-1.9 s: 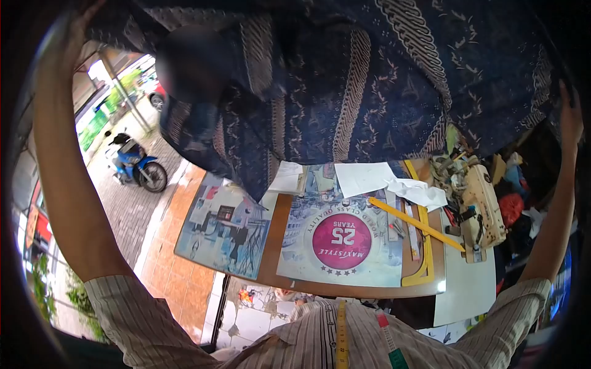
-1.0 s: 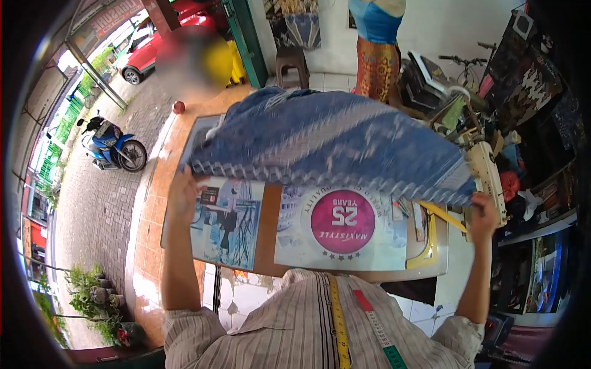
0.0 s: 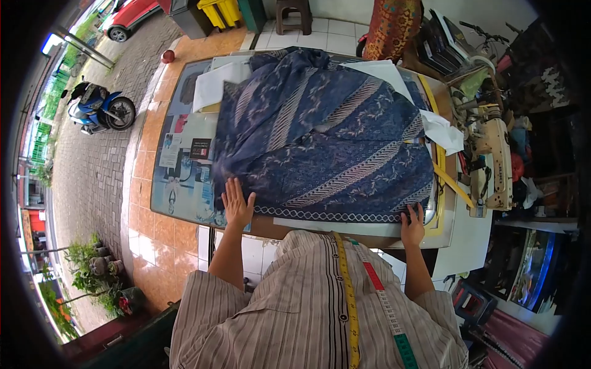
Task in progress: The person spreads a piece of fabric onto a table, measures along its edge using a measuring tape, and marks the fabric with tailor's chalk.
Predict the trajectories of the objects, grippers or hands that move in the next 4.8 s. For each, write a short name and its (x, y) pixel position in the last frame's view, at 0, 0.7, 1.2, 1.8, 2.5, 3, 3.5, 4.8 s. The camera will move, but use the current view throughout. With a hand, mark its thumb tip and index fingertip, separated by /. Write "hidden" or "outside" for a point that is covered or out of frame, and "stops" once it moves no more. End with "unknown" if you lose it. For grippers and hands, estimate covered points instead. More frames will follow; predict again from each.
multicolored measuring tape: (350, 300) (350, 300) (350, 300) (350, 300) (350, 300) (350, 300) (350, 300) (279, 315)
white tailor's chalk: hidden hidden hidden (244, 217) (238, 215) (236, 207) hidden hidden
left hand: (252, 194)/(234, 178) (257, 221)/(240, 201) (249, 254)/(248, 253) (240, 239)/(237, 222) unknown
right hand: (404, 215)/(409, 205) (404, 221)/(411, 213) (366, 213)/(366, 208) (244, 217)/(246, 207) (236, 215)/(239, 212) (234, 209)/(236, 206) (234, 218)/(234, 213) (279, 246)/(287, 247)

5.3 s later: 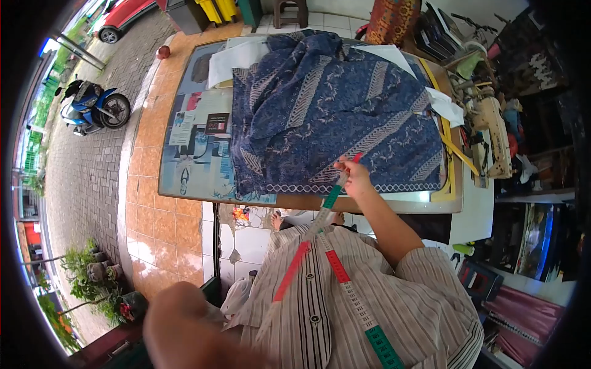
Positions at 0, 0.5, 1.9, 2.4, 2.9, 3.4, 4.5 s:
multicolored measuring tape: (325, 208) hidden (288, 219) (286, 199) (295, 194) stops

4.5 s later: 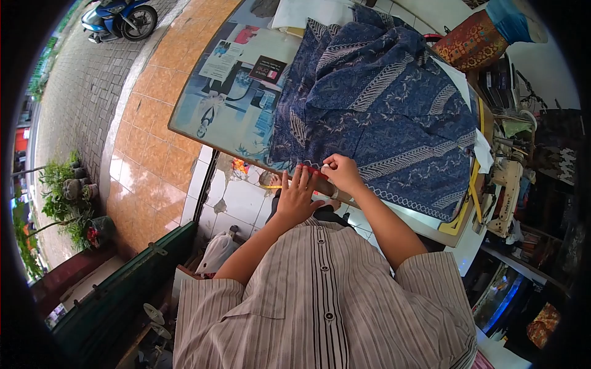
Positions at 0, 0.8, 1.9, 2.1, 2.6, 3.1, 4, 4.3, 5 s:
multicolored measuring tape: (323, 178) (322, 177) (343, 181) (343, 181) (364, 193) (412, 211) stops
left hand: (322, 203)/(315, 172) (318, 203)/(316, 173) (333, 211)/(336, 181) stops
right hand: (323, 168)/(325, 163) (324, 164)/(327, 162) (351, 183)/(355, 184) (351, 184)/(355, 185) (380, 210)/(383, 203) (452, 230)/(451, 226) (449, 228)/(450, 222) (449, 228)/(451, 221) (453, 232)/(456, 226)

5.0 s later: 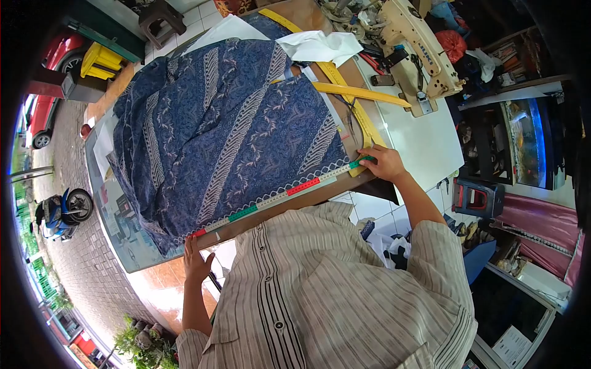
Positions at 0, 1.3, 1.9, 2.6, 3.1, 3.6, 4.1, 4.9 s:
right hand: (362, 163)/(361, 152) (361, 164)/(346, 161) stops

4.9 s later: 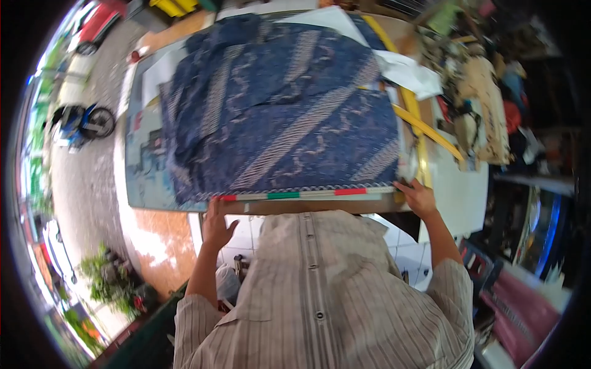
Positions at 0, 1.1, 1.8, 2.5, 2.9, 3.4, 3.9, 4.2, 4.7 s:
multicolored measuring tape: (312, 194) (247, 198) (240, 201) (231, 200) (237, 200) (257, 200) (270, 199) (266, 199) (241, 200)
white tailor's chalk: hidden hidden (243, 186) (235, 193) (236, 183) (250, 189) (265, 196) (274, 200) (263, 192)
left hand: (237, 221)/(221, 198) (238, 222)/(226, 198) (238, 226)/(227, 201) (240, 226)/(231, 201) (240, 225)/(230, 200) (239, 224)/(231, 201) (262, 224)/(256, 202) (267, 227)/(261, 202) (271, 227)/(261, 209)
right hand: (408, 193)/(396, 184) (267, 191)/(266, 184) (243, 189)/(242, 185) (232, 195)/(234, 191) (233, 183)/(237, 179) (282, 216)/(281, 212) (285, 214)/(285, 211) (274, 204)/(274, 201) (261, 193)/(264, 188)

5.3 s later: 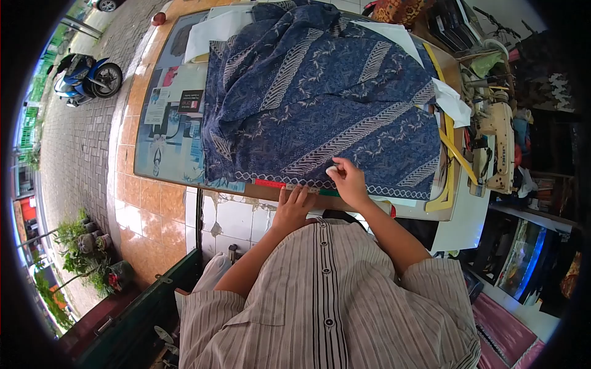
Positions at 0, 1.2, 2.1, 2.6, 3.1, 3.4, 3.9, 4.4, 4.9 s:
multicolored measuring tape: (323, 192) (343, 194) (343, 194) (344, 193) (344, 193) (334, 191) (342, 193) (345, 195) (365, 195)
white tailor's chalk: (331, 170) hidden hidden hidden (358, 188) (347, 186) hidden hidden hidden
left hand: (314, 222)/(312, 197) (326, 221)/(328, 191) (330, 216)/(329, 190) (336, 217)/(333, 193) (338, 221)/(338, 190) (335, 221)/(336, 191) stops
right hand: (330, 172)/(334, 169) (376, 203)/(378, 200) (377, 204)/(378, 201) (376, 204)/(377, 201) (358, 191)/(360, 187) (344, 187)/(347, 183) (368, 180)/(365, 180) (353, 205)/(361, 203) (412, 202)/(415, 197)

